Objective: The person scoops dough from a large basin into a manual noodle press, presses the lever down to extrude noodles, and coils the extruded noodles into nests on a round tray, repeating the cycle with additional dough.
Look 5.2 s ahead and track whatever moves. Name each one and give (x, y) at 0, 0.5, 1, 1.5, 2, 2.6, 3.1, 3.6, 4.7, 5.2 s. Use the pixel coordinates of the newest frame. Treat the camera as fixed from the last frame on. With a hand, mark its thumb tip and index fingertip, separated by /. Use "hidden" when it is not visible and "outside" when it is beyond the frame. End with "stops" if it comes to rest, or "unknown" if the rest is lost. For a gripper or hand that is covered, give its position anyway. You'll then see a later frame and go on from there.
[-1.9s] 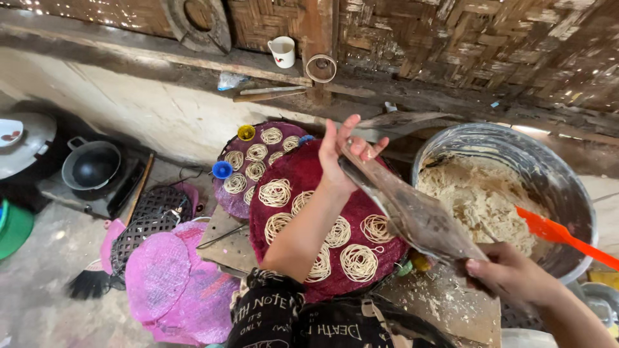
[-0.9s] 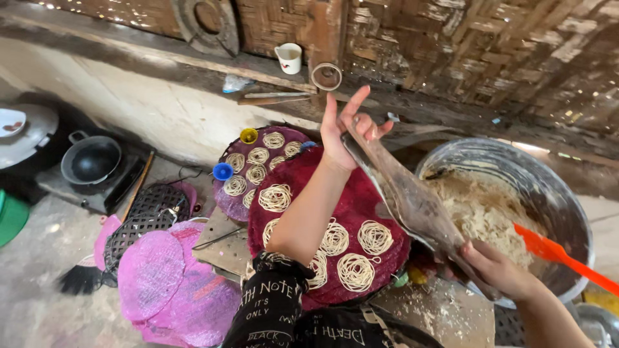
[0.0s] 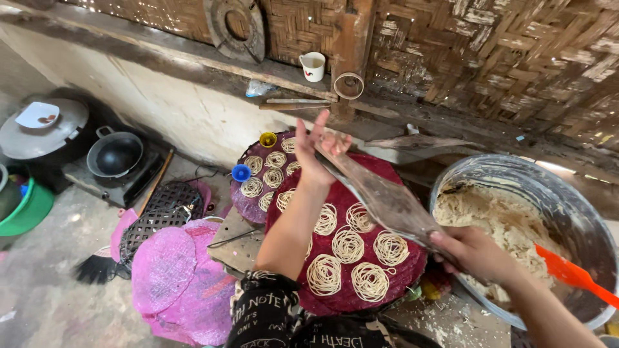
wooden noodle press body with metal cylinder: (385, 211) (376, 213) (388, 208) (371, 188) (244, 255) (237, 261) (251, 250) (309, 224) (409, 102) (452, 174)
wooden press plunger with handles: (395, 203) (385, 207) (398, 202) (384, 180) (219, 251) (211, 257) (227, 243) (288, 214) (380, 65) (485, 170)
small scrap of noodle dough: hidden hidden hidden hidden (384, 216) (410, 204) (541, 224) (590, 233) (525, 224) hidden
left hand: (294, 117)/(325, 108) (286, 126)/(318, 116) (311, 118)/(343, 108) (373, 206)/(369, 171) (236, 213)/(229, 205) (252, 239)/(250, 233) (240, 217)/(262, 222) (313, 209)/(333, 219) (426, 95)/(435, 95) (437, 182)/(433, 165)
right hand: (429, 230)/(432, 247) (416, 239)/(416, 251) (424, 234)/(421, 240) (418, 225)/(403, 227) (394, 219)/(387, 215) (432, 213)/(425, 202) (567, 242)/(557, 224) outside/(608, 244) (491, 217)/(506, 214) (539, 156)/(555, 121)

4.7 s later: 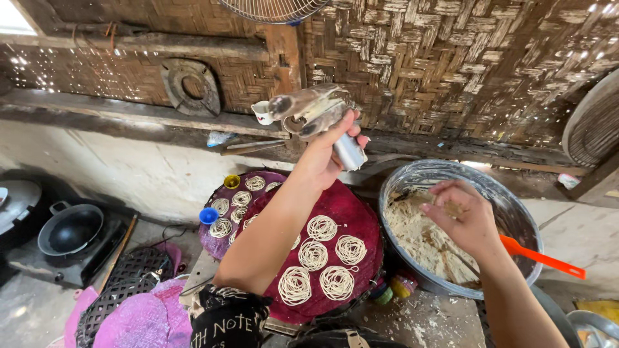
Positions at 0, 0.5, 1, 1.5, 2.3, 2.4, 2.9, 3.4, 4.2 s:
wooden noodle press body with metal cylinder: (337, 126) (387, 179) (387, 235) (340, 235) (301, 233) (305, 235) (343, 235) (401, 236) (397, 223)
wooden press plunger with handles: (308, 102) (410, 170) (440, 235) (492, 224) (390, 256) (388, 256) (390, 266) (415, 276) (407, 270)
long dough knife with brown handle: (464, 262) (464, 262) (464, 262) (464, 262) (474, 256) (462, 253) (458, 262) (489, 243) (522, 214)
left hand: (346, 118)/(356, 118) (377, 188)/(371, 174) (354, 254)/(357, 240) (341, 238)/(364, 199) (337, 246)/(332, 228) (340, 247)/(335, 224) (358, 238)/(360, 230) (401, 248)/(403, 229) (398, 224)/(394, 210)
right hand: (425, 207)/(436, 203) (430, 146)/(436, 120) (430, 240)/(439, 208) (544, 228)/(552, 227) (480, 263)/(468, 252) (457, 262)/(457, 255) (463, 269)/(457, 265) (517, 257)/(500, 242) (550, 235)/(566, 228)

